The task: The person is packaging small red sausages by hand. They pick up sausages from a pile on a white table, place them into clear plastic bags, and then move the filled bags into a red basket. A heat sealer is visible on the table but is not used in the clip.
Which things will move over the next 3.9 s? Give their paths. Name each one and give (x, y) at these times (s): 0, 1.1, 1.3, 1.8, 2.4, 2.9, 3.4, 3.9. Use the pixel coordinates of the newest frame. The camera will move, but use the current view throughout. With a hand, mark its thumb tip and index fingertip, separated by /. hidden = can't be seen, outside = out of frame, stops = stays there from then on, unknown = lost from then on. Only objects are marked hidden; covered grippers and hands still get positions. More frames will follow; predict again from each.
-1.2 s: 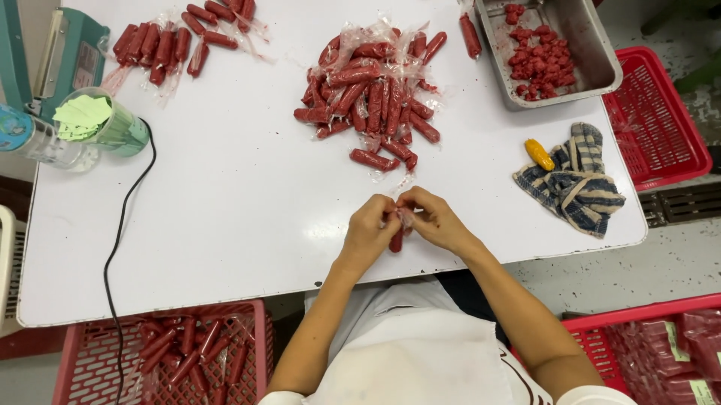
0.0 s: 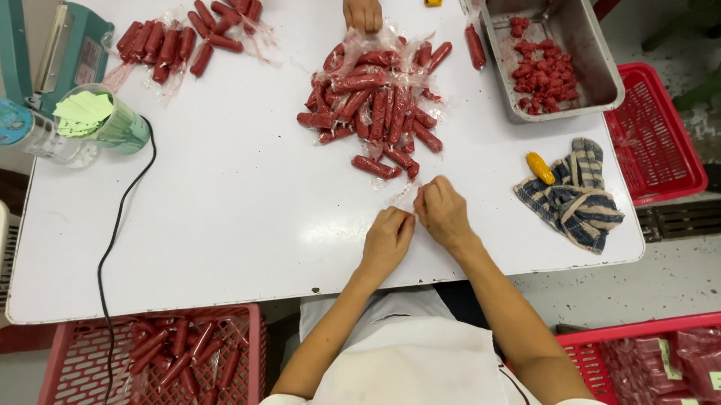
red sausage in clear plastic casing: hidden (453, 240) (439, 251) (428, 250) (412, 249) (343, 259) (378, 241) (408, 226)
left hand: (411, 217)/(412, 223) (465, 213)/(476, 225) (453, 219)/(469, 227) (365, 206)/(374, 212) (436, 219)/(423, 231) (345, 226)/(347, 239) (381, 209)/(387, 208) (406, 221)/(404, 217)
right hand: (423, 189)/(425, 199) (501, 164)/(488, 168) (500, 157)/(487, 161) (371, 211)/(366, 201) (456, 202)/(462, 200) (523, 110)/(517, 126) (411, 210)/(400, 200) (418, 227)/(421, 234)

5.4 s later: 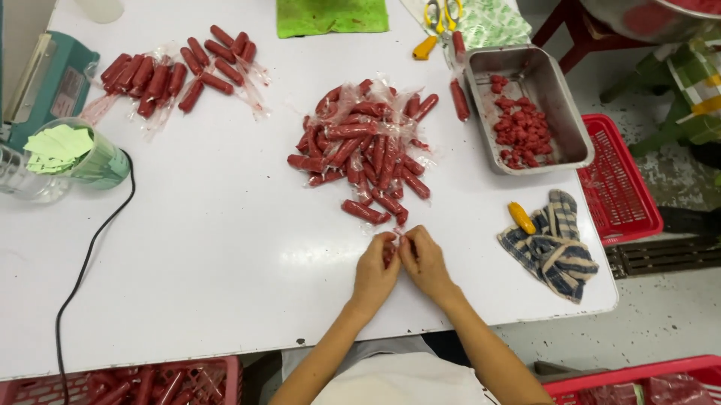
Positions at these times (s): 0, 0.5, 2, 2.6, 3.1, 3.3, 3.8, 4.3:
red sausage in clear plastic casing: (390, 252) (272, 282) hidden hidden hidden hidden hidden hidden
red sausage in clear plastic casing: (460, 100) (457, 92) (350, 287) (435, 265) (423, 259) (388, 265) (379, 255) (380, 252)
left hand: (398, 249)/(396, 250) (274, 283)/(277, 279) (357, 270)/(368, 275) (457, 242)/(450, 251) (445, 239)/(439, 252) (400, 241)/(405, 246) (353, 272)/(350, 263) (377, 261)/(374, 266)
right hand: (405, 237)/(404, 242) (449, 118)/(453, 107) (384, 262)/(367, 242) (458, 247)/(471, 248) (494, 179)/(505, 184) (502, 159)/(496, 134) (361, 266)/(356, 263) (383, 260)/(377, 259)

